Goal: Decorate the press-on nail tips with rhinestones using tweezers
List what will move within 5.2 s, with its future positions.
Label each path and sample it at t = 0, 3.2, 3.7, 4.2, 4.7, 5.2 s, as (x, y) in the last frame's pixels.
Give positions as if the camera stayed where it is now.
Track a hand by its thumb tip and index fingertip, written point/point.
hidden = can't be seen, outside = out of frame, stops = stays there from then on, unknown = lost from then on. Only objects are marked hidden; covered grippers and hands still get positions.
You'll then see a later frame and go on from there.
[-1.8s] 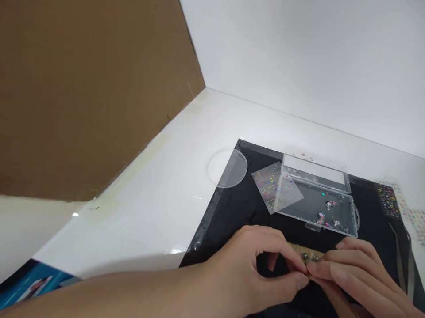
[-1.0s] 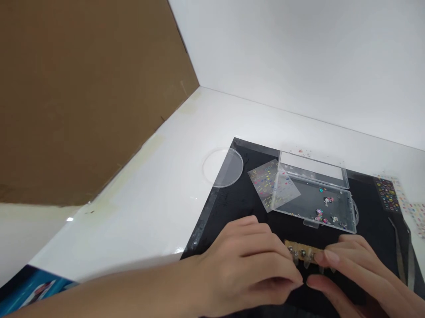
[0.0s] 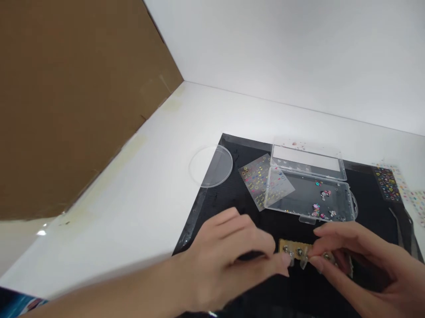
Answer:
left hand: (282, 262)/(268, 265) (299, 284)/(292, 222) (298, 281)/(291, 225) (291, 267)/(290, 226) (278, 255)/(288, 223) (282, 259)/(288, 224)

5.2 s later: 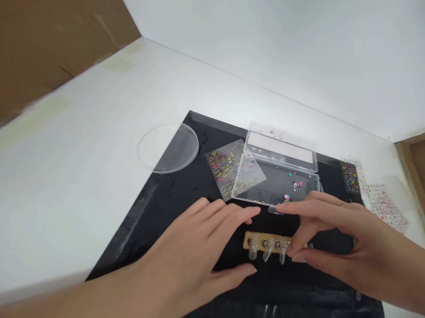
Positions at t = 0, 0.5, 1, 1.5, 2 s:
left hand: (248, 254)/(256, 217) (253, 257)/(258, 215) (256, 261)/(258, 217) (259, 264)/(260, 208) (258, 265)/(260, 204)
right hand: (294, 248)/(270, 212) (277, 236)/(259, 204) (270, 245)/(260, 235) (270, 246)/(240, 244) (272, 247)/(243, 257)

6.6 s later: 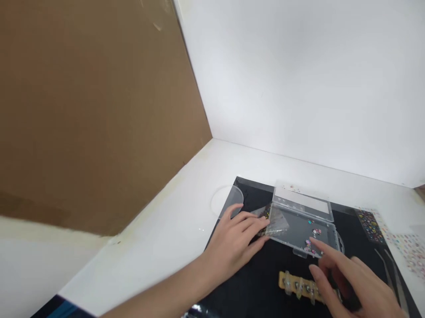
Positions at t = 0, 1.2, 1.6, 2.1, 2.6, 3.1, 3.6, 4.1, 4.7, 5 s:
clear sheet of colorful nail stickers: (271, 221) (307, 244) (304, 252) (308, 255) (307, 258) (305, 255) (305, 251) (304, 245) (303, 236) (281, 204)
left hand: (265, 232)/(269, 221) (338, 273)/(322, 233) (336, 266)/(325, 254) (339, 275)/(341, 271) (322, 269)/(340, 286) (314, 258)/(333, 276) (319, 257)/(328, 271) (315, 251)/(324, 265) (306, 234)/(310, 232) (292, 217)/(274, 183)

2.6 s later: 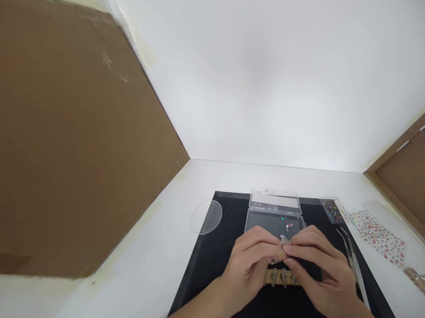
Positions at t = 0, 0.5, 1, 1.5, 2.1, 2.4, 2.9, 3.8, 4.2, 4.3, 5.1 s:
clear sheet of colorful nail stickers: (278, 249) (277, 248) (278, 244) (277, 239) (276, 231) (256, 207) (251, 205) stops
left hand: (275, 250)/(289, 260) (271, 244)/(286, 255) (275, 242)/(285, 252) (275, 239)/(283, 248) (269, 227)/(274, 224) (258, 215)/(242, 190) (292, 261)/(294, 262) (286, 236)/(279, 244) (267, 216)/(286, 228) (266, 218)/(290, 228) (250, 257)/(267, 235)
right hand: (290, 250)/(282, 255) (289, 247)/(279, 248) (290, 244)/(281, 249) (285, 243)/(283, 241) (290, 238)/(287, 245) (296, 252)/(290, 254) (281, 257)/(294, 259) (285, 235)/(292, 236) (287, 236)/(285, 233) (288, 234)/(286, 232) (280, 246)/(284, 258)

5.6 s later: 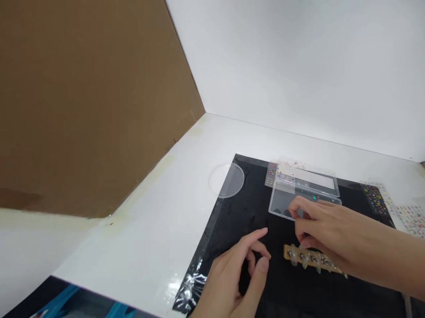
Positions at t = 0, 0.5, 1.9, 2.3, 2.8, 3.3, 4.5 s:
left hand: (263, 256)/(269, 232) (265, 258)/(271, 229) (301, 267)/(280, 230) (301, 264)/(282, 234) (300, 262)/(282, 233) (299, 261)/(281, 233) (296, 266)/(279, 231)
right hand: (310, 232)/(309, 247) (298, 232)/(299, 238) (319, 252)/(307, 254) (319, 250)/(307, 252) (320, 250)/(308, 253) (317, 251)/(304, 252) (319, 231)/(299, 236)

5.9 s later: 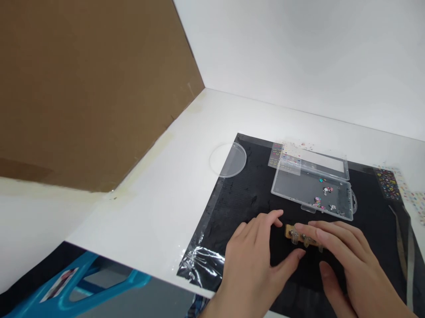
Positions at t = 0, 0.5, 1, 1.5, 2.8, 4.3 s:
clear sheet of colorful nail stickers: (284, 158) (284, 158) (284, 158) (284, 158) (355, 207) (343, 222)
round clear plastic lid: (228, 160) (228, 160) (228, 160) (229, 159) (298, 169) (298, 169)
left hand: (286, 246)/(284, 214) (285, 247)/(284, 214) (299, 254)/(279, 206) (264, 155)/(269, 144) (347, 211)/(337, 196) (363, 230)/(336, 218)
right hand: (329, 255)/(302, 234) (325, 259)/(296, 236) (373, 226)/(369, 215) outside/(409, 191) (381, 216)/(382, 198) (367, 229)/(356, 208)

